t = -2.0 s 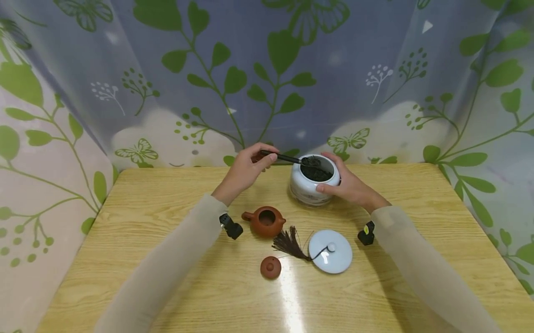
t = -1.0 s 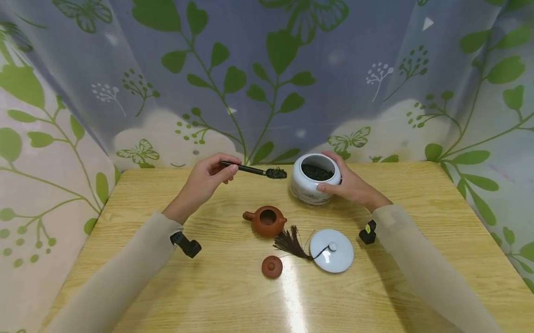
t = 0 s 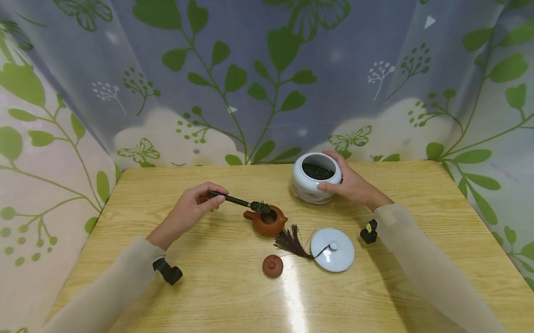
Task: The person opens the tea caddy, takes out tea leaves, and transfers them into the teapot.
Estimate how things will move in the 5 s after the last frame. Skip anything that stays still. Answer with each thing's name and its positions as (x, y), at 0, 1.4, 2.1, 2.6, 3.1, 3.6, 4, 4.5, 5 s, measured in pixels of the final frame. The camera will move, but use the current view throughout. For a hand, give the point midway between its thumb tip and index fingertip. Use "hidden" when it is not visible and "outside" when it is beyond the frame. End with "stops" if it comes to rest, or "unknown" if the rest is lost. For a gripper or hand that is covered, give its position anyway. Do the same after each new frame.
black tea scoop: (239, 202) (247, 203) (250, 204) (245, 198) (250, 180) (277, 160) (294, 155) (300, 158) (303, 160)
left hand: (228, 194) (241, 196) (243, 198) (237, 192) (239, 176) (263, 157) (285, 151) (296, 154) (300, 159)

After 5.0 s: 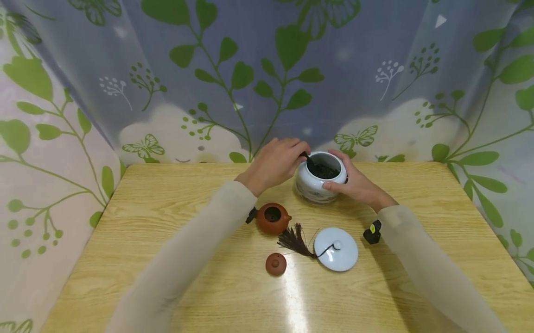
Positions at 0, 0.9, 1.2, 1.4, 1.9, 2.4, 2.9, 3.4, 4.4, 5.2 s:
black tea scoop: (308, 159) (305, 163) (303, 161) (299, 159) (290, 157) (277, 157) (256, 170) (244, 187) (245, 202) (249, 202)
left hand: (306, 158) (302, 161) (297, 157) (291, 156) (280, 154) (265, 154) (242, 166) (232, 181) (236, 194) (243, 193)

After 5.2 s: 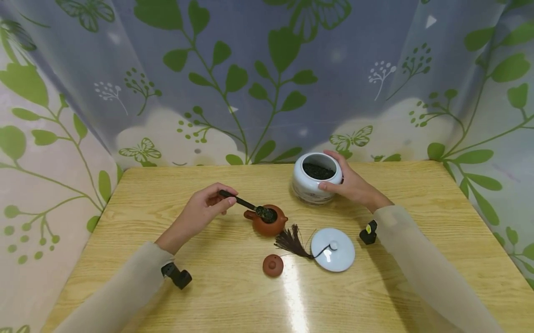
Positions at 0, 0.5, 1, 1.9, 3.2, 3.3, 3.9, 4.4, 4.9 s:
black tea scoop: (245, 203) (249, 203) (247, 203) (236, 201) (205, 194) (206, 195) (207, 199) stops
left hand: (238, 195) (242, 195) (241, 196) (225, 199) (200, 195) (200, 197) (201, 202) (202, 205) (204, 209)

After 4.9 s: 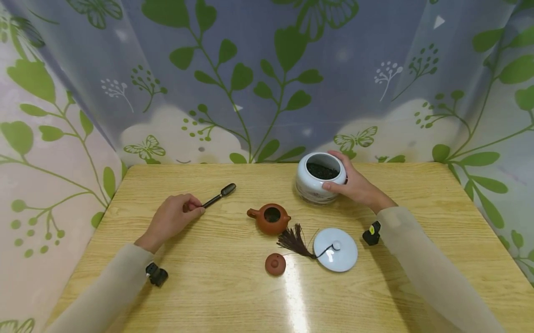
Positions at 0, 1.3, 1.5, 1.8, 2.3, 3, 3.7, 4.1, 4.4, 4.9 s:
left hand: (207, 207) (208, 207) (209, 207) (213, 207) (222, 209) (242, 218) (264, 234) (273, 242) (278, 252) (279, 261)
right hand: (324, 167) (325, 165) (327, 165) (332, 167) (337, 164) (303, 178) (280, 202) (279, 210) (281, 213) (286, 216)

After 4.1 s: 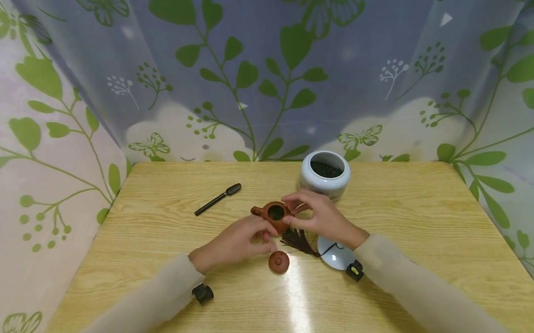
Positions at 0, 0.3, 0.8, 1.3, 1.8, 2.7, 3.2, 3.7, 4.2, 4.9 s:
small red clay teapot lid: (279, 262) (279, 262) (281, 262) (282, 262) (276, 235) (276, 211) (277, 212) (277, 212) (277, 210) hidden
left hand: (276, 240) (282, 249) (283, 259) (282, 258) (276, 234) (277, 209) (277, 209) (278, 210) (279, 208) (291, 210)
right hand: (283, 208) (285, 211) (289, 214) (290, 214) (290, 213) (290, 213) (290, 212) (290, 213) (298, 205) (333, 181)

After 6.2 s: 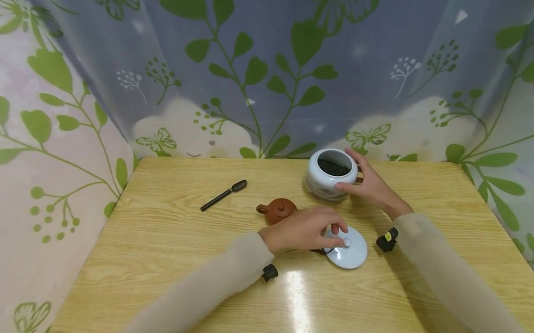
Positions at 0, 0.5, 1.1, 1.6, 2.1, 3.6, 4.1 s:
white tea caddy lid with brown tassel: (346, 247) (346, 247) (349, 248) (348, 233) (338, 205) (337, 156) (338, 158)
left hand: (340, 235) (347, 245) (346, 243) (343, 229) (333, 201) (335, 154) (337, 156)

